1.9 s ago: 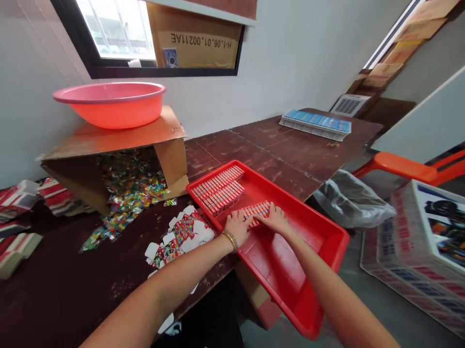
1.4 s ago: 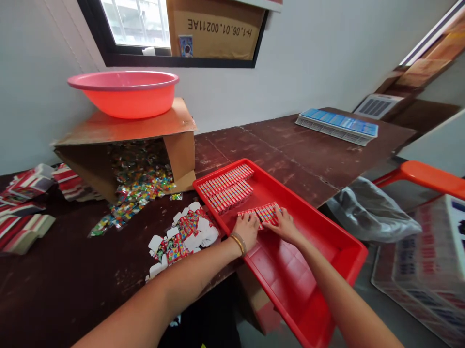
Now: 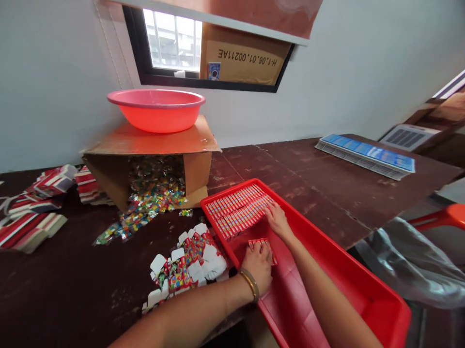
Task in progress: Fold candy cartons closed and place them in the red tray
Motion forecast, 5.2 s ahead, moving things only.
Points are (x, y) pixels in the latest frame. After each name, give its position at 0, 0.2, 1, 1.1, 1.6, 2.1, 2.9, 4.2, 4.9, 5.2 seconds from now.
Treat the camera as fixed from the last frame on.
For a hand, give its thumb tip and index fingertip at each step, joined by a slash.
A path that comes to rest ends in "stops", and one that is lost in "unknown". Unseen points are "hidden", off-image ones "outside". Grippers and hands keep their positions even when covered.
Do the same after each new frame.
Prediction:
short row of closed red candy cartons: (262, 249) (263, 253) (238, 247) stops
colorful red candy carton: hidden hidden (145, 333) (139, 342) outside (101, 326) outside outside outside outside
colorful red candy carton: hidden hidden hidden hidden hidden (135, 307) (112, 301) stops
left hand: (277, 275)/(271, 249) (264, 277)/(262, 252) outside/(167, 337) outside outside (122, 320)/(129, 292) outside outside outside outside
right hand: (265, 211)/(265, 205) (266, 238)/(266, 230) (227, 266)/(226, 254) (187, 322)/(186, 297) outside (135, 303)/(142, 300) outside outside outside outside

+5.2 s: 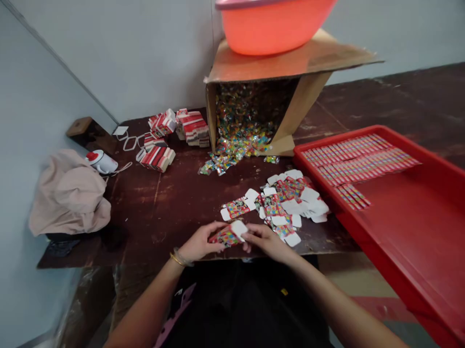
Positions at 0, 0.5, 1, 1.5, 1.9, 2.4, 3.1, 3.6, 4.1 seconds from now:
colorful red candy carton: (227, 236) (188, 219) (214, 222) (218, 230) (221, 230) (224, 227) (206, 228) (178, 205) (178, 205)
colorful red candy carton: (238, 207) (238, 207) (238, 207) (238, 207) (238, 207) (238, 207) (239, 209) (235, 234) (234, 242)
left hand: (228, 246)/(230, 231) (198, 221)/(194, 212) (223, 229)/(220, 224) (214, 215)/(227, 223) (218, 217)/(230, 220) (225, 224)/(232, 220) (206, 223)/(208, 222) (204, 210)/(205, 207) (239, 245)/(239, 230)
right hand: (238, 236)/(235, 241) (211, 205)/(206, 194) (222, 212)/(217, 212) (226, 219)/(223, 221) (234, 219)/(229, 216) (225, 226)/(220, 224) (219, 231)/(216, 215) (239, 261)/(228, 258) (237, 233)/(233, 225)

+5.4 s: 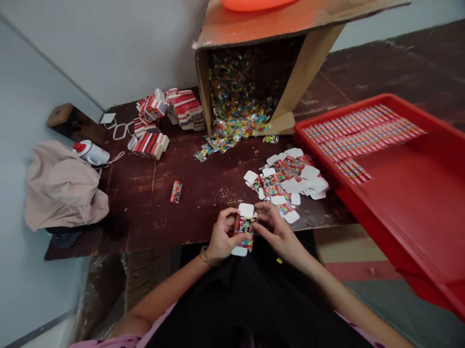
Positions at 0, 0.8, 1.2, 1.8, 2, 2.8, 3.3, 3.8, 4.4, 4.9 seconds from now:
colorful red candy carton: (244, 229) (242, 256) (242, 256) (236, 247) (230, 235) (210, 208) (234, 221) (232, 219) (230, 221) (225, 219)
small clear candy packet: hidden hidden hidden hidden hidden (233, 217) (234, 206) (236, 208) hidden hidden
left hand: (251, 237)/(237, 210) (241, 239)/(254, 243) (237, 245)/(247, 241) (234, 236)/(239, 226) (225, 230)/(226, 214) (204, 198)/(217, 207) (232, 208)/(240, 214) (228, 207)/(239, 218) (229, 209)/(237, 213) (226, 217)/(233, 211)
right hand: (255, 222)/(255, 209) (244, 236)/(243, 247) (243, 239)/(239, 242) (241, 247)/(234, 229) (231, 236)/(228, 227) (237, 242)/(229, 229) (240, 202)/(237, 197) (241, 205)/(233, 198) (238, 214)/(232, 207) (229, 209)/(222, 208)

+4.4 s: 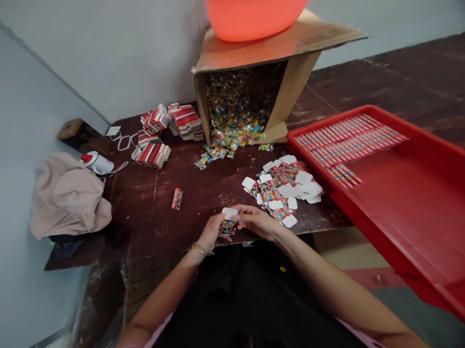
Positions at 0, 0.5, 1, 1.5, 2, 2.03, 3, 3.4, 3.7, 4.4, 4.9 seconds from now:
colorful red candy carton: (228, 225) (223, 223) (216, 224) (176, 200) stops
colorful red candy carton: (280, 212) (280, 212) (280, 212) (280, 212) (275, 207) (275, 208) (234, 232) (240, 241) (239, 226) (244, 259) (237, 258)
left hand: (226, 213)/(234, 217) (224, 220)/(231, 215) (219, 221)/(222, 212) (171, 203)/(174, 197) (188, 207)/(189, 197) (196, 208)/(198, 199) (247, 231)/(245, 229) (254, 248)/(255, 243) (249, 222)/(243, 222) (245, 244)/(246, 240) (233, 238)/(246, 242)
right hand: (235, 217)/(229, 211) (226, 212)/(220, 212) (218, 218)/(211, 208) (181, 193)/(182, 184) (264, 203)/(261, 194) (268, 203)/(265, 193) (240, 225)/(236, 215) (249, 236)/(255, 239) (244, 215)/(245, 206) (251, 246)/(247, 241) (238, 232)/(239, 249)

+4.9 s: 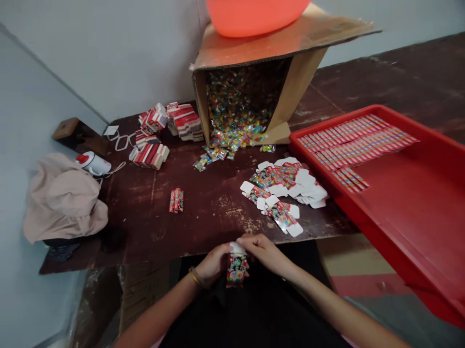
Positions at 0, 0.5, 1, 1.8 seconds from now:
colorful red candy carton: (237, 267) (234, 265) (209, 234) (210, 225)
left hand: (233, 246)/(247, 249) (236, 251)/(239, 240) (214, 240)/(215, 232) (206, 217)/(215, 221)
right hand: (238, 240)/(240, 258) (239, 259)/(230, 243) (200, 187)/(199, 187) (202, 177)/(198, 168)

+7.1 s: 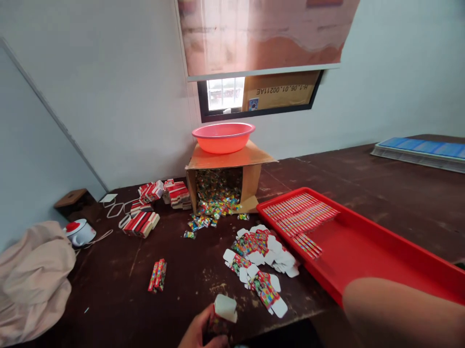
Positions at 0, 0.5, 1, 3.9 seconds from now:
colorful red candy carton: (223, 320) outside (206, 318) (229, 279)
left hand: (222, 337)/(224, 305) outside/(228, 328) (211, 325)/(214, 312) unknown

